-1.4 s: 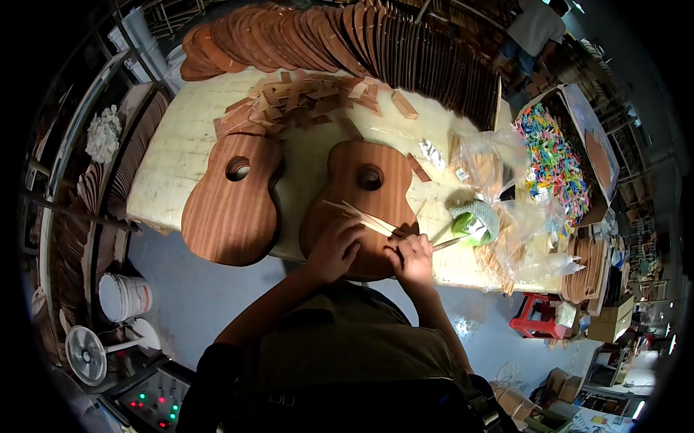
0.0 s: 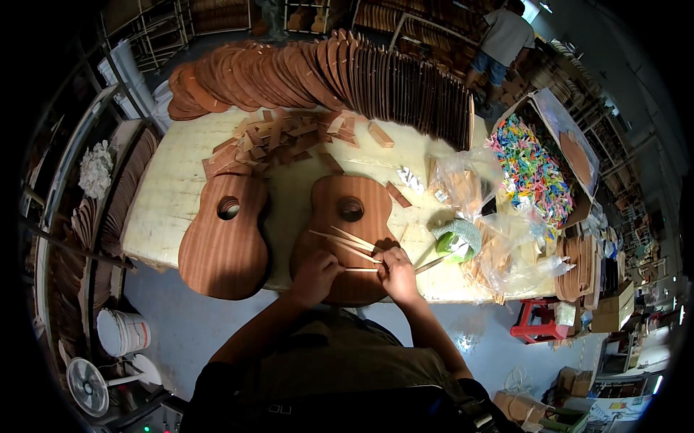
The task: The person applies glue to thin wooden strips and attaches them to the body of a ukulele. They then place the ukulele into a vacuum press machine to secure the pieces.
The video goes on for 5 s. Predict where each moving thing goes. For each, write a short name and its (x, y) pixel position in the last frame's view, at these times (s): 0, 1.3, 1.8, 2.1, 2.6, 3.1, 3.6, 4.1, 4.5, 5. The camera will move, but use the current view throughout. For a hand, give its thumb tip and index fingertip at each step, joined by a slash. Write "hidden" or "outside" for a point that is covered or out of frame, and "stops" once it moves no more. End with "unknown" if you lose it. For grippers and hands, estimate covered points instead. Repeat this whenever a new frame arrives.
white glue brush: (438, 260) (438, 260) (438, 260) (438, 260) (438, 260) (448, 265) (469, 259) (453, 269) (441, 257) (401, 287)
long pale wooden brace: (356, 238) (357, 239) (355, 238) (351, 257) (356, 264) (351, 263) (358, 244) (389, 258) (403, 266) (391, 244)
long pale wooden brace: (342, 240) (344, 243) (352, 267) (353, 266) (356, 266) (349, 265) (355, 243) (385, 257) (398, 265) (388, 244)
long pale wooden brace: (354, 251) (356, 270) (352, 270) (353, 268) (356, 268) (349, 266) (355, 242) (384, 256) (397, 264) (386, 242)
long pale wooden brace: (357, 270) (356, 273) (352, 272) (353, 270) (356, 270) (348, 268) (354, 242) (383, 255) (395, 264) (385, 242)
left hand: (338, 272)/(339, 270) (337, 272)/(345, 266) (337, 271)/(344, 266) (339, 271)/(345, 265) (335, 275)/(342, 258) (330, 267)/(338, 260) (342, 256)/(343, 249) (379, 250)/(384, 256) (396, 255)/(404, 265) (377, 239)/(389, 245)
right hand: (380, 264)/(379, 259) (379, 269)/(379, 267) (373, 262)/(372, 260) (372, 260)/(369, 253) (364, 291)/(382, 257) (439, 280)/(439, 279) (473, 269)/(471, 262) (458, 283)/(450, 274) (440, 279)/(447, 265) (413, 300)/(413, 287)

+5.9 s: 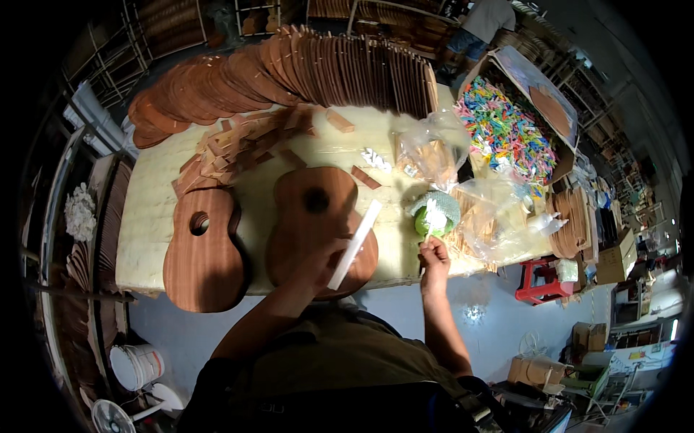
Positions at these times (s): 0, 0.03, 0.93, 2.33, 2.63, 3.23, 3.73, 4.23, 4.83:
white glue brush: (428, 234) (428, 236) (417, 244) stops
long pale wooden brace: (357, 245) (355, 245) (314, 211) (312, 186) stops
long pale wooden brace: (356, 245) (354, 244) (303, 228) (294, 210) (300, 221) (312, 219) stops
long pale wooden brace: (354, 244) (351, 243) (306, 231) (297, 214) (299, 235) (288, 239) (280, 237) (207, 229) (211, 209)
long pale wooden brace: (352, 244) (350, 243) (303, 231) (293, 214) (295, 235) (286, 238) (280, 236) (199, 237) (188, 234)
left hand: (343, 241)/(355, 246) (340, 240)/(353, 244) (306, 236)/(306, 223) (295, 219)/(293, 206) (298, 240)/(298, 229) (285, 240)/(276, 223) (280, 241)/(277, 234) (207, 241)/(210, 239) (193, 235)/(190, 235)
right hand: (424, 246)/(426, 240) (421, 247)/(425, 242) (345, 221)/(346, 218) (333, 214)/(334, 204) (330, 231)/(328, 228) (350, 236)/(354, 216) (346, 236)/(351, 217) (232, 237)/(230, 232) (237, 217)/(240, 197)

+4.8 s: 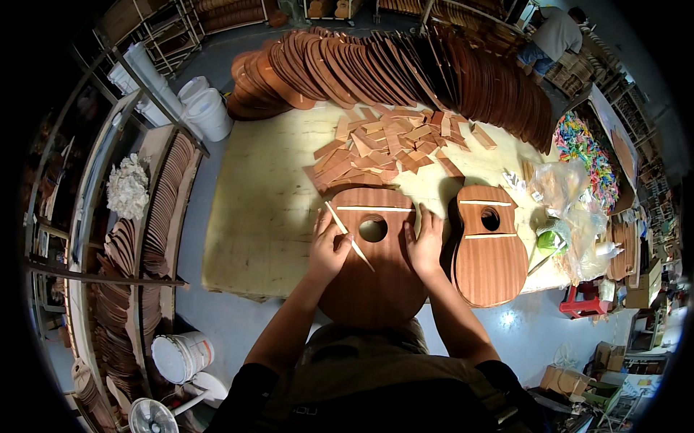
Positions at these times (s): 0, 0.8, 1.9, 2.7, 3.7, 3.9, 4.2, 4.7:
white glue brush: (542, 261) (542, 261) (542, 261) (542, 261) (541, 263) (535, 262) (558, 265) (547, 266)
long pale wooden brace: (349, 236) (343, 234) (373, 246) stops
light brown trapezoid wooden plate: hidden hidden hidden (444, 165) (491, 270) (503, 277) (505, 288) (517, 288)
reddish brown trapezoid wooden plate: (450, 168) (450, 168) (450, 168) (448, 174) (490, 274) (501, 281) (504, 292) (508, 305)
left hand: (349, 236)/(342, 235) (344, 234)/(341, 231) (346, 271)/(339, 248) (334, 279)/(318, 254) (482, 265)/(482, 256) (494, 272)/(494, 263) (495, 272)/(495, 269) (510, 273)/(510, 274)
right hand: (410, 223)/(418, 202) (400, 231)/(404, 218) (407, 263)/(418, 243) (443, 171)/(449, 167) (525, 254)/(535, 256) (527, 253)/(524, 255) (550, 263)/(542, 262) (538, 276)/(538, 267)

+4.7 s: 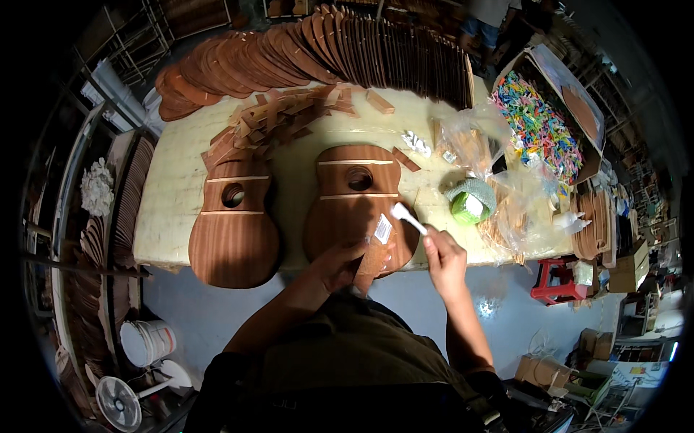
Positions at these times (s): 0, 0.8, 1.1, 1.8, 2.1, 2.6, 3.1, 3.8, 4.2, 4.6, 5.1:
white glue brush: (415, 223) (403, 210) (394, 205) (388, 207) (386, 206) (485, 218) (482, 218) (330, 267) (261, 252) (255, 216) (291, 197)
light brown trapezoid wooden plate: (375, 251) (366, 234) (365, 229) stops
reddish brown trapezoid wooden plate: (365, 273) hidden hidden hidden hidden (317, 234) (331, 241) (316, 234) (232, 253) (236, 242) (234, 241)
left hand: (365, 233)/(386, 239) (349, 260)/(346, 237) (344, 263)/(345, 242) (343, 261)/(343, 241) (342, 260)/(342, 240) (300, 225)/(311, 209) (320, 234)/(334, 218) (301, 221)/(321, 222) (234, 255)/(238, 255) (238, 265)/(236, 251) (243, 262)/(241, 249)
right hand: (422, 240)/(425, 230) (389, 239)/(391, 239) (390, 231)/(391, 230) (386, 230)/(392, 228) (385, 227)/(392, 225) (488, 228)/(492, 232) (488, 230)/(483, 232) (357, 269)/(358, 253) (272, 256)/(274, 251) (263, 240)/(268, 239) (298, 218)/(304, 213)

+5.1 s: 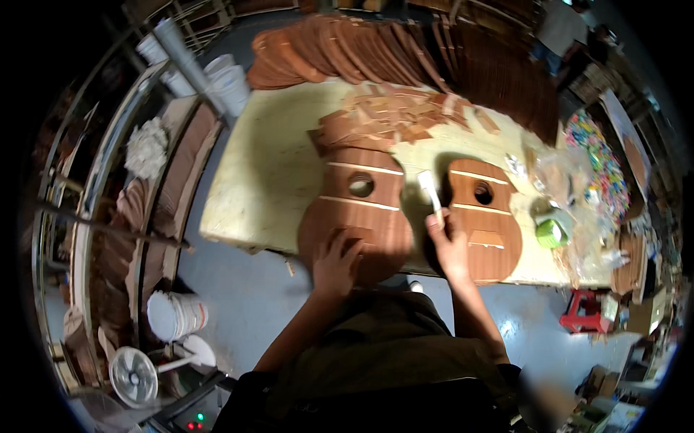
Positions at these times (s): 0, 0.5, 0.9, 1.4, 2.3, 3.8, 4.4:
white glue brush: (434, 199) (535, 245) (541, 242) stops
bunch of short pale wooden strips: hidden hidden hidden hidden (574, 186) (489, 250) (488, 251)
short pale wooden strip: hidden hidden hidden hidden (576, 184) (492, 241) (491, 240)
left hand: (356, 257)/(357, 243) (359, 228)/(351, 215) (462, 264)/(464, 258) (453, 260)/(452, 256) (463, 260)/(460, 254) (473, 265)/(477, 255) (471, 265)/(479, 256)
right hand: (431, 220)/(433, 216) (531, 241)/(531, 245) (569, 193)/(568, 194) (517, 163)/(517, 163) (578, 173)/(570, 182) (508, 256)/(509, 249) (504, 256)/(501, 251)

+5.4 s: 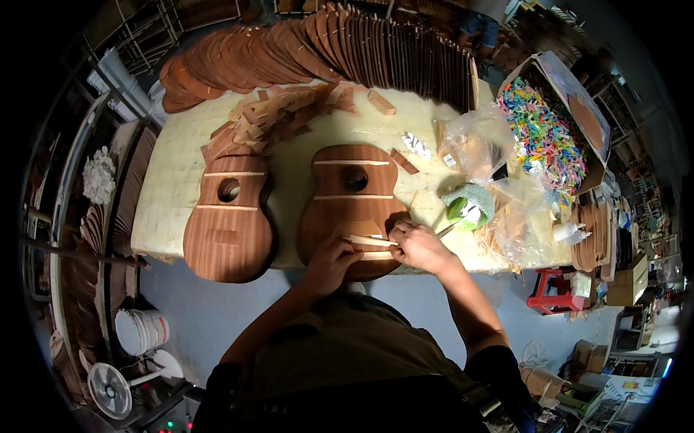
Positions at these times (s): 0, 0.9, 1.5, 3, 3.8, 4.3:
white glue brush: (450, 227) (450, 227) (481, 225) (454, 225) (439, 232) (439, 232)
bunch of short pale wooden strips: (372, 248) (365, 239) (364, 232) (358, 226) (346, 236) (334, 228)
short pale wooden strip: (374, 240) (367, 240) (366, 233) (361, 227) (355, 232) (379, 220)
left hand: (350, 263)/(360, 255) (353, 253)/(353, 245) (353, 240)/(360, 242) (349, 232)/(361, 234) (348, 246)/(352, 244) (333, 241)/(332, 236)
right hand: (398, 247)/(398, 239) (459, 216)/(475, 222) (478, 231)/(480, 230) (446, 234)/(446, 232) (372, 250)/(372, 250) (391, 244)/(390, 235)

